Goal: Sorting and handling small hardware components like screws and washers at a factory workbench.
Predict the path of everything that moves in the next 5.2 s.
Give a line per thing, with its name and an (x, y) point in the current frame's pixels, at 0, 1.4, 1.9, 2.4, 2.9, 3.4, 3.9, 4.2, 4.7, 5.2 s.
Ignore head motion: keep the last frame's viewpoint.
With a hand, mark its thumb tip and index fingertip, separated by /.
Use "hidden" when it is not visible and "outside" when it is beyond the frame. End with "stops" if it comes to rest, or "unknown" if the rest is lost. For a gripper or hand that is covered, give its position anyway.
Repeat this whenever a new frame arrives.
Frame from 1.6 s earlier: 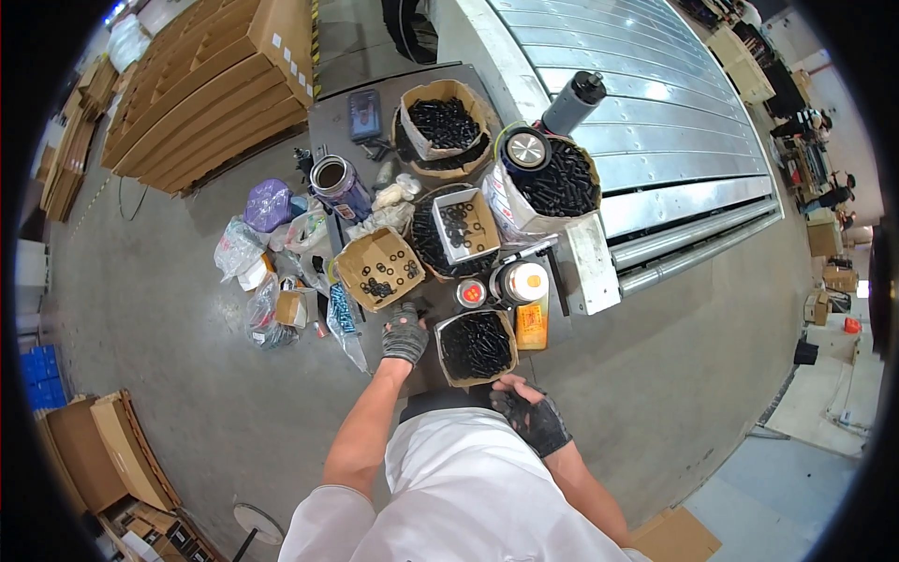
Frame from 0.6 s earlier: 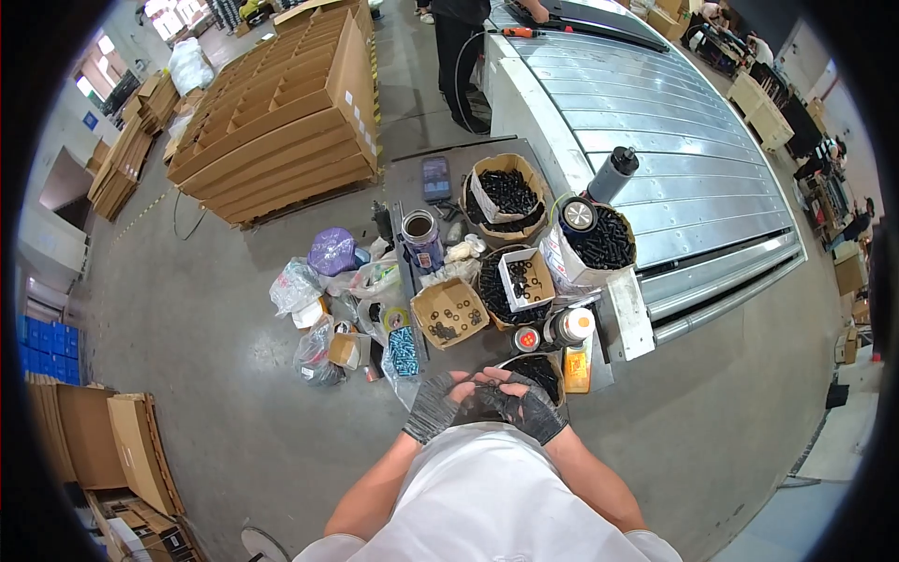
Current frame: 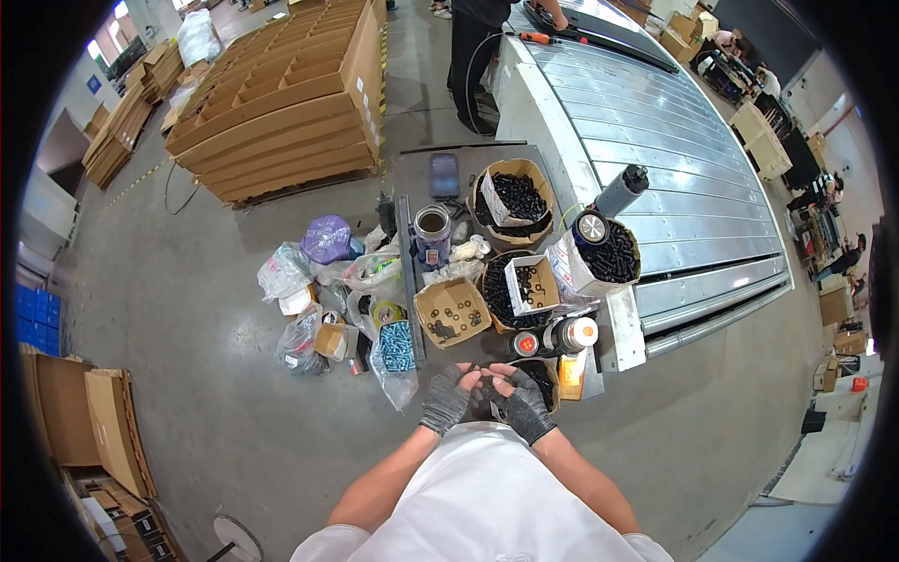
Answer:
black bolt: (479, 374) (494, 391) (492, 388) (450, 378) (428, 390) (433, 377) (447, 352) (447, 339) (463, 342) (466, 337)
left hand: (476, 373)/(475, 370) (483, 388)/(486, 385) (484, 385)/(484, 385) (443, 370)/(450, 372) (418, 383)/(427, 384) (423, 370)/(433, 373) (437, 345)/(446, 346) (436, 338)/(444, 338) (452, 341)/(458, 341) (456, 333)/(463, 332)
right hand: (498, 380)/(490, 368) (518, 396)/(513, 381) (503, 380)/(505, 368) (477, 346)/(473, 343) (453, 332)/(450, 321) (458, 322)/(461, 320) (465, 314)/(465, 314) (462, 326)/(458, 322) (471, 337)/(468, 332) (487, 324)/(489, 312)

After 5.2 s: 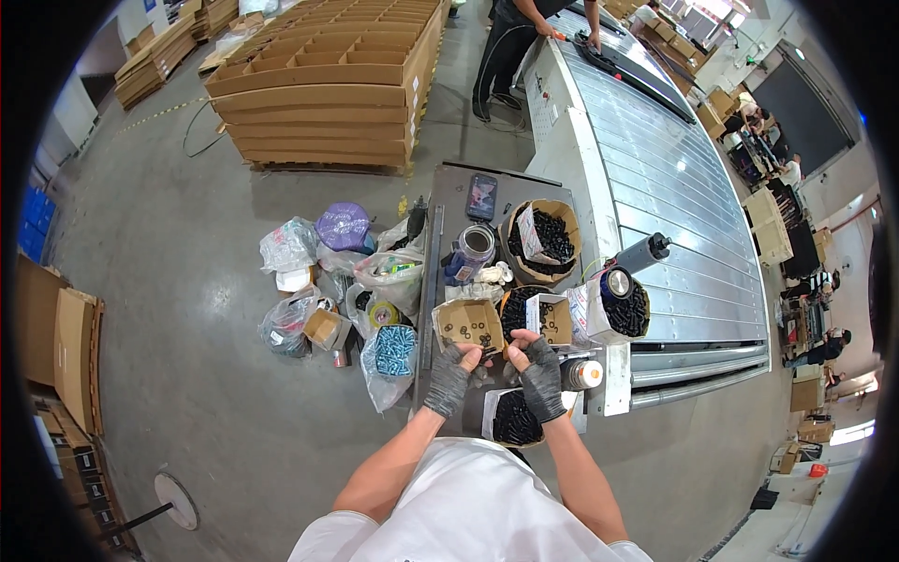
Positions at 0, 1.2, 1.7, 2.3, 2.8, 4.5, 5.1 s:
black bolt: (486, 357) (492, 353) (494, 357) (510, 381) (502, 464) hidden hidden
left hand: (478, 351)/(483, 351) (482, 357)/(481, 351) (485, 361)/(484, 354) (501, 384)/(501, 361) (496, 468)/(501, 459) (472, 468)/(472, 465) (479, 406)/(476, 398)
right hand: (512, 349)/(514, 338) (502, 356)/(509, 343) (503, 365)/(505, 360) (524, 385)/(524, 377) (506, 471)/(509, 464) (524, 443)/(515, 440) (531, 449)/(528, 444)

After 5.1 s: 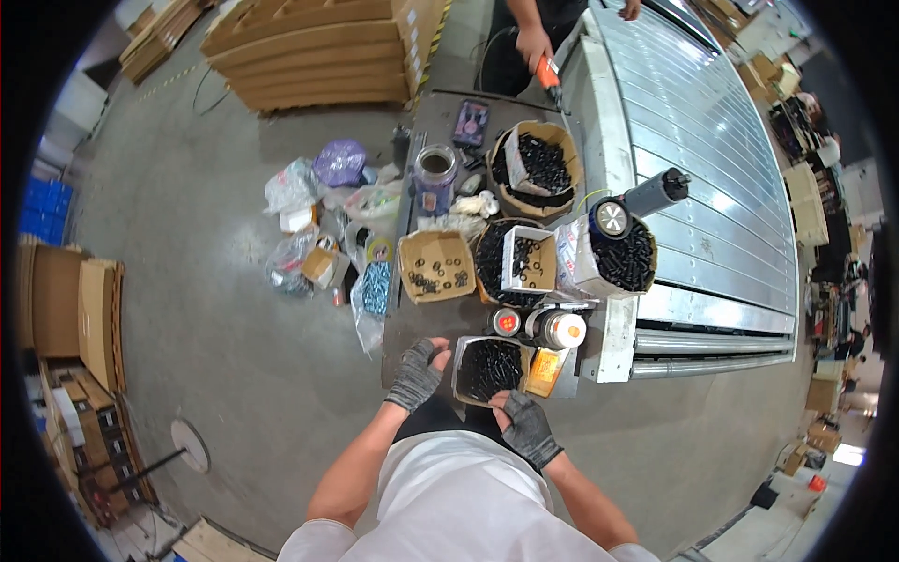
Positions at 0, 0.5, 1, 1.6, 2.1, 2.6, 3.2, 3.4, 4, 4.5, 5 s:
handful of black screws: hidden hidden hidden hidden hidden hidden hidden (303, 255) (286, 244) (321, 297) (439, 316)
left hand: (445, 353)/(443, 344) (399, 290)/(400, 288) (391, 307)/(393, 304) (304, 399)/(305, 400) (269, 287)/(270, 288) (302, 255)/(305, 252) (315, 269)/(316, 263) (312, 268)/(311, 264) (294, 254)/(294, 259) (341, 300)/(337, 302) (446, 306)/(443, 307)
right hand: (498, 411)/(495, 404) (530, 431)/(528, 427) (520, 430)/(518, 425) (373, 409)/(369, 404) (290, 402)/(292, 402) (292, 385)/(291, 384) (296, 374)/(295, 374) (299, 372)/(298, 371) (297, 377)/(296, 376) (329, 366)/(326, 364) (442, 364)/(444, 348)

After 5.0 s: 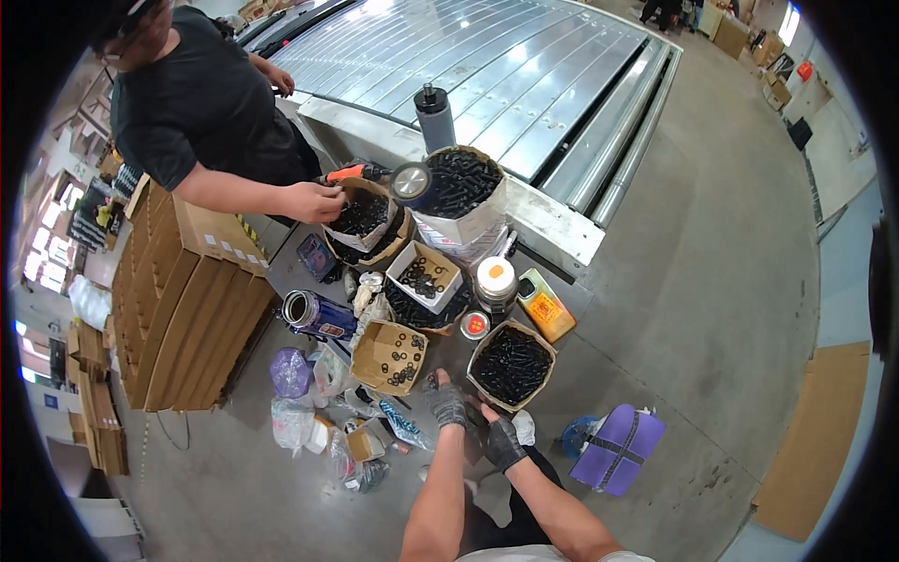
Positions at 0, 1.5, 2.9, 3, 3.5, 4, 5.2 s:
open cardboard box of washers: (389, 357) (389, 357) (389, 357) (389, 357) (412, 359) (419, 355) (389, 359)
handful of black screws: (434, 382) (447, 364) stops
left hand: (442, 368)/(443, 370) (458, 394)/(448, 391) (454, 435)/(450, 427) (445, 435)/(443, 428) (429, 436)/(430, 432) (433, 409)/(430, 404) (433, 413)/(431, 409)
right hand: (486, 404)/(476, 393) (497, 444)/(488, 446) (457, 425)/(456, 418) (449, 420)/(448, 412) (433, 381)/(408, 353) (433, 378)/(414, 347) (404, 348)/(397, 350)

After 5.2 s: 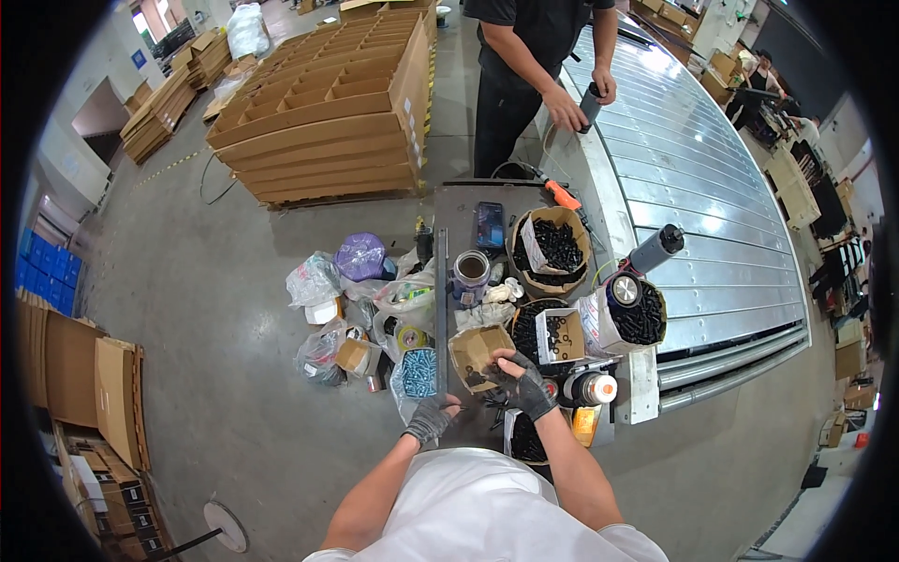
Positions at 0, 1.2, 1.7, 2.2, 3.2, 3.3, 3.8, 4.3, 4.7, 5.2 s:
left hand: (456, 409)/(457, 404) (464, 428)/(464, 420) (480, 425)/(479, 417) (487, 412)/(486, 404) (514, 422)/(512, 413) (512, 422)/(511, 414) (504, 423)/(504, 413) (505, 418)/(504, 410) (504, 414)/(503, 407) (496, 407)/(493, 399)
right hand: (498, 361)/(490, 355) (505, 442)/(496, 419) (518, 437)/(510, 423) (523, 431)/(516, 417) (521, 433)/(511, 419) (519, 433)/(510, 419) (519, 424)/(512, 407) (519, 426)/(511, 406) (521, 421)/(519, 409) (523, 417)/(517, 413)

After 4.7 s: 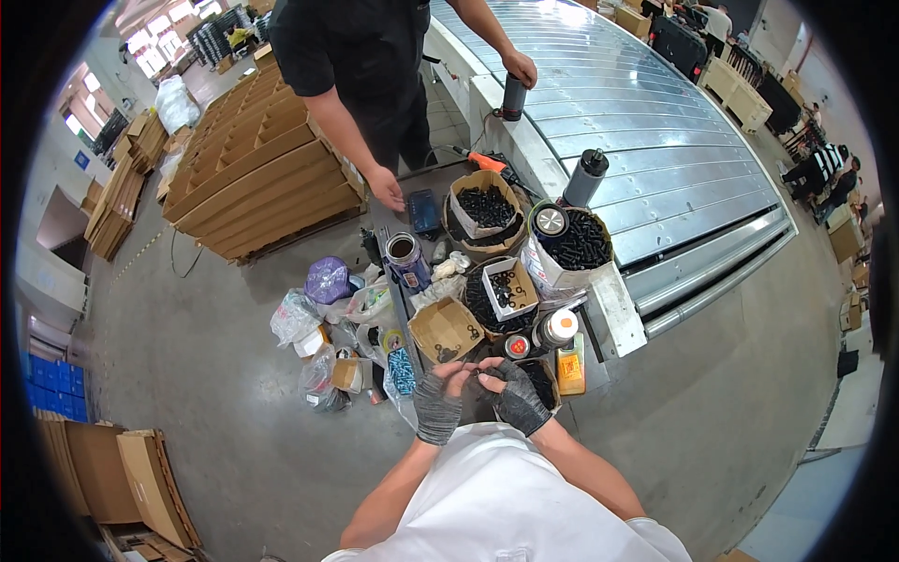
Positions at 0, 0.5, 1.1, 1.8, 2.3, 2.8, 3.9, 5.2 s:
right hand: (484, 376)/(480, 366) (485, 372)/(480, 370) (481, 380)/(481, 372) (506, 369)/(489, 364) (500, 386)/(487, 373) (501, 390)/(489, 374) (495, 380)/(487, 370) (494, 370)/(491, 361)

